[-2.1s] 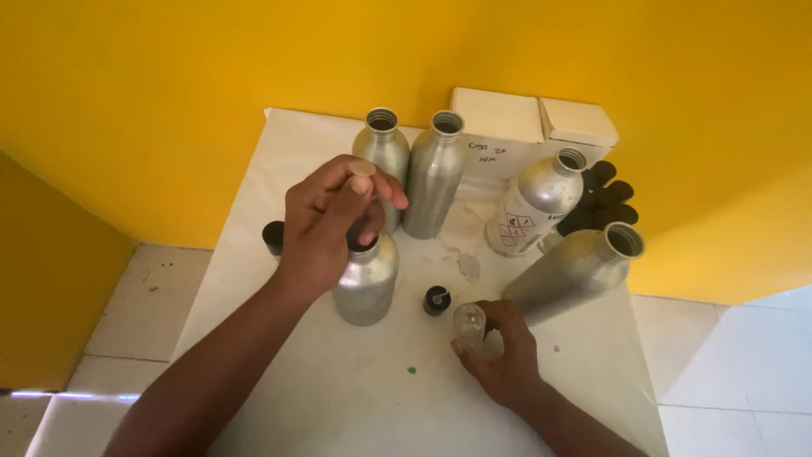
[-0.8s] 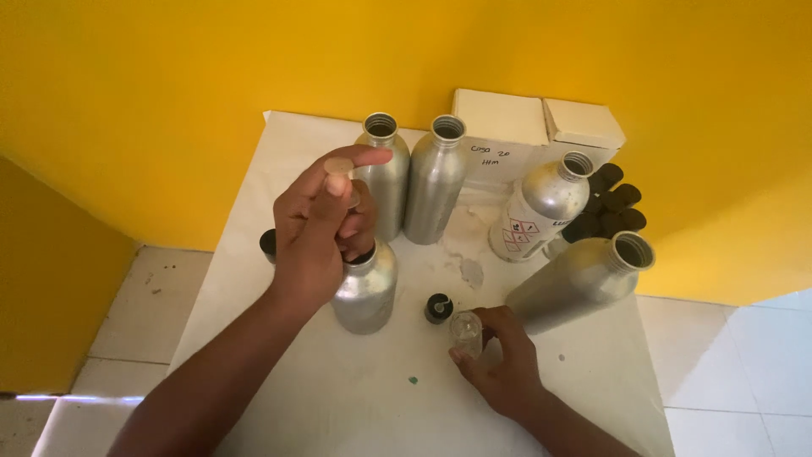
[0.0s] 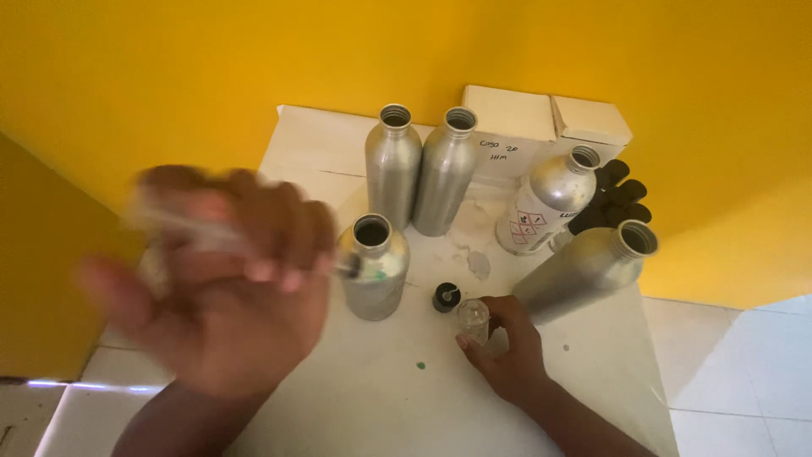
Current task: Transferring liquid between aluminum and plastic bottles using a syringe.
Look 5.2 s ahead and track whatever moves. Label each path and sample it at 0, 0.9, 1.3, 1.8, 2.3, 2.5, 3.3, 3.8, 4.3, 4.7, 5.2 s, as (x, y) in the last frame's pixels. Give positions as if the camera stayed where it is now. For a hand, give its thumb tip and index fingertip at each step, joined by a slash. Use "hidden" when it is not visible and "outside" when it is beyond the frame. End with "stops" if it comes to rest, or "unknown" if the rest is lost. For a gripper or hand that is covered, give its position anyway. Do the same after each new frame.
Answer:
clear plastic syringe: (241, 239) (391, 278) (391, 283) (394, 285) (328, 237) (246, 202) (201, 226) (350, 292) (431, 328) (441, 314) (447, 313)
small clear bottle: (473, 321) (468, 326) (464, 331) (463, 334) (481, 301) (490, 296) (486, 299) (484, 301) stops
short aluminum bottle: (373, 273) (373, 273) (373, 273) (373, 273) (373, 273) (373, 273) (373, 273) (373, 272) (402, 312) (414, 310) (418, 313)
left hand: (99, 274)/(225, 212) (363, 247)/(413, 285) (369, 248)/(415, 279) (376, 252)/(414, 278) (293, 243)/(312, 212) (182, 204)/(203, 182) (230, 269)/(214, 221) (391, 249)/(353, 209) (419, 353)/(440, 309) (428, 346)/(442, 307) (424, 352)/(440, 311)
right hand: (463, 340)/(477, 305) (457, 347)/(472, 310) (456, 352)/(466, 314) (454, 354)/(466, 317) (480, 323)/(477, 286) (491, 308)/(485, 276) (482, 314)/(483, 282) (473, 319)/(481, 288) (471, 323)/(481, 289) stops

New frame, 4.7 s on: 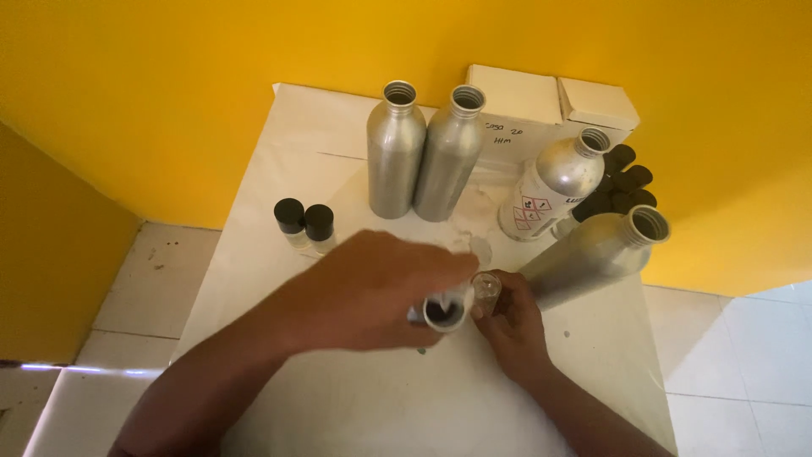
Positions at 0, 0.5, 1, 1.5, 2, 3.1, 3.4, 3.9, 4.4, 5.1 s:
clear plastic syringe: (449, 300) (454, 298) (438, 265) (419, 214) (413, 202) (253, 173) (347, 150) (418, 170) (400, 161) (406, 146)
short aluminum bottle: (421, 294) (425, 298) (414, 280) (408, 263) (406, 259) (404, 234) stops
left hand: (435, 331)/(450, 292) (431, 338)/(447, 296) (419, 322)/(426, 271) (443, 260)/(435, 231) (441, 254)/(420, 198) (204, 194)/(203, 128) (322, 144)/(353, 121) (420, 167)/(447, 143) (404, 155)/(424, 162) (399, 123)/(436, 134)

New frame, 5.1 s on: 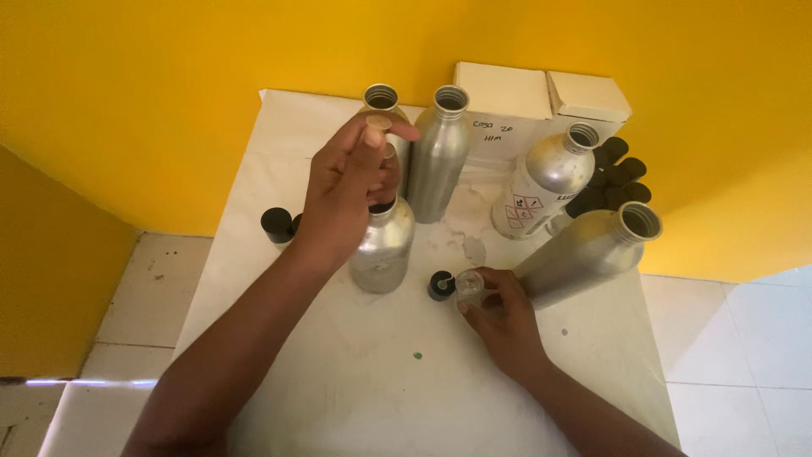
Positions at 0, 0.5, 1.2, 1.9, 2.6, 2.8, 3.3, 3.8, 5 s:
clear plastic syringe: (382, 152) (377, 153) (358, 143) (257, 256) (396, 272) (402, 270) (400, 269) (385, 264) (188, 205)
small clear bottle: (469, 288) (468, 289) (469, 288) (485, 288) (465, 297) (465, 303) (463, 306) (462, 308) (469, 297)
left hand: (372, 131)/(413, 139) (363, 128)/(414, 116) (333, 122)/(374, 93) (120, 278)/(260, 270) (363, 238)/(422, 287) (374, 236)/(419, 291) (383, 230)/(412, 286) (367, 239)/(398, 279) (107, 255)/(127, 192)
right hand: (463, 309)/(473, 275) (462, 310)/(473, 276) (462, 308)/(473, 276) (474, 307)/(483, 271) (462, 310)/(466, 279) (460, 317)/(463, 286) (457, 322)/(460, 294) (456, 327)/(459, 293) (461, 319)/(466, 284)

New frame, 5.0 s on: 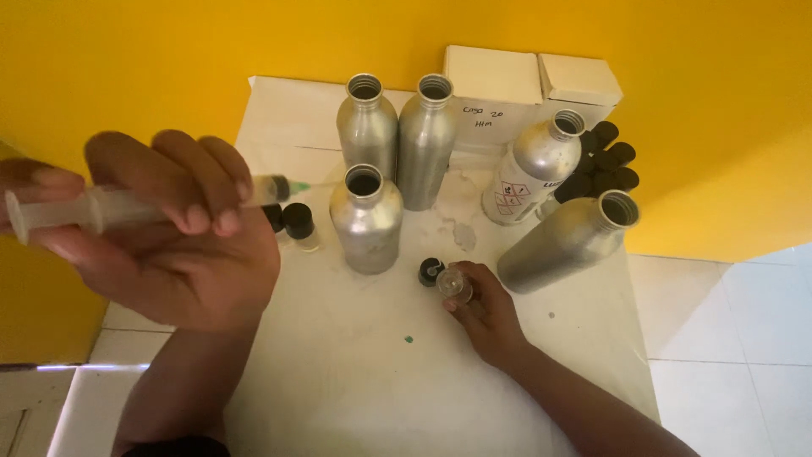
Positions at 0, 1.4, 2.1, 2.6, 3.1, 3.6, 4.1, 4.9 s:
clear plastic syringe: (146, 203) (351, 142) (353, 127) (344, 130) (344, 134) (342, 128) (340, 134) (346, 129)
left hand: (68, 252)/(80, 193) (336, 122)/(363, 134) (339, 111)/(370, 119) (329, 113)/(368, 107) (330, 117)/(372, 101) (328, 110)/(372, 93) (326, 112)/(372, 96) (332, 109)/(375, 92)

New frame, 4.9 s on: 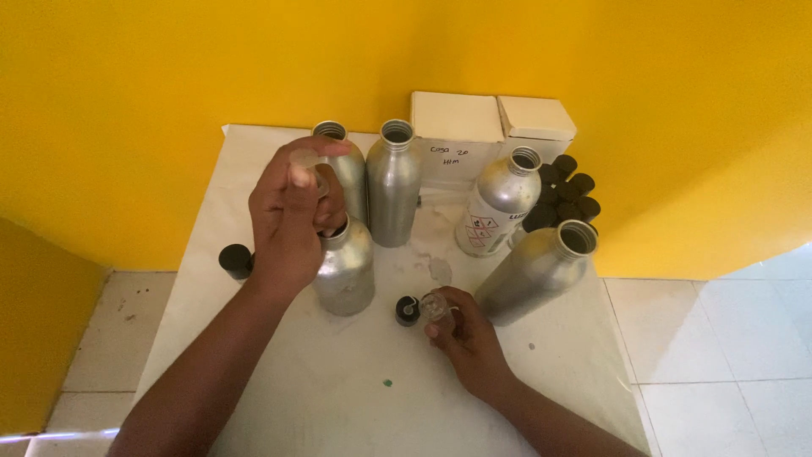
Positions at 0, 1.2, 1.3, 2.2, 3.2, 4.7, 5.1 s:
clear plastic syringe: (317, 185) (314, 200) (314, 202) (315, 198) (318, 196) (305, 207) (302, 210)
small clear bottle: (438, 311) (436, 320) (433, 323) (427, 346) (427, 346) (427, 346) (419, 336)
left hand: (302, 169)/(344, 150) (305, 185)/(344, 168) (302, 187)/(343, 165) (297, 185)/(339, 157) (302, 179)/(341, 142) (286, 197)/(330, 164) (286, 197)/(326, 166)
right hand: (429, 333)/(433, 295) (422, 336)/(432, 296) (422, 338)/(433, 295) (701, 169)/(714, 145) (587, 225)/(627, 212) (496, 352)/(519, 330) (395, 353)/(377, 323)

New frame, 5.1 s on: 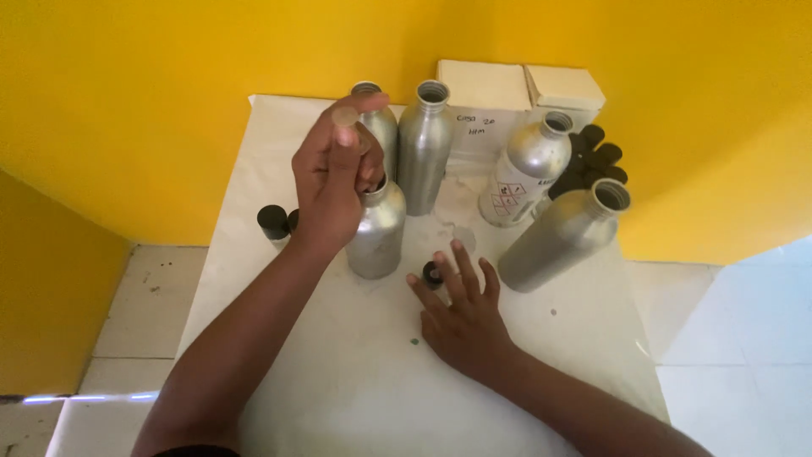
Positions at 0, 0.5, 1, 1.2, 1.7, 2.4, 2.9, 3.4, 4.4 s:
clear plastic syringe: (358, 143) (354, 138) (310, 135) (244, 155) (204, 194) (379, 196) (386, 236) (397, 246) (401, 252)
left hand: (345, 127)/(380, 102) (338, 121)/(376, 94) (221, 132)/(312, 99) (124, 147)/(243, 121) (78, 235)/(179, 177) (323, 185)/(404, 164) (329, 205)/(395, 261) (373, 214)/(407, 269) (383, 219)/(410, 263)
right hand: (427, 305)/(412, 273) (426, 296)/(439, 257) (441, 284)/(448, 262) (440, 289)/(443, 271) (435, 292)/(439, 271) (437, 289)/(439, 272) (433, 287)/(437, 276) (429, 286)/(441, 280) (427, 287)/(440, 283)

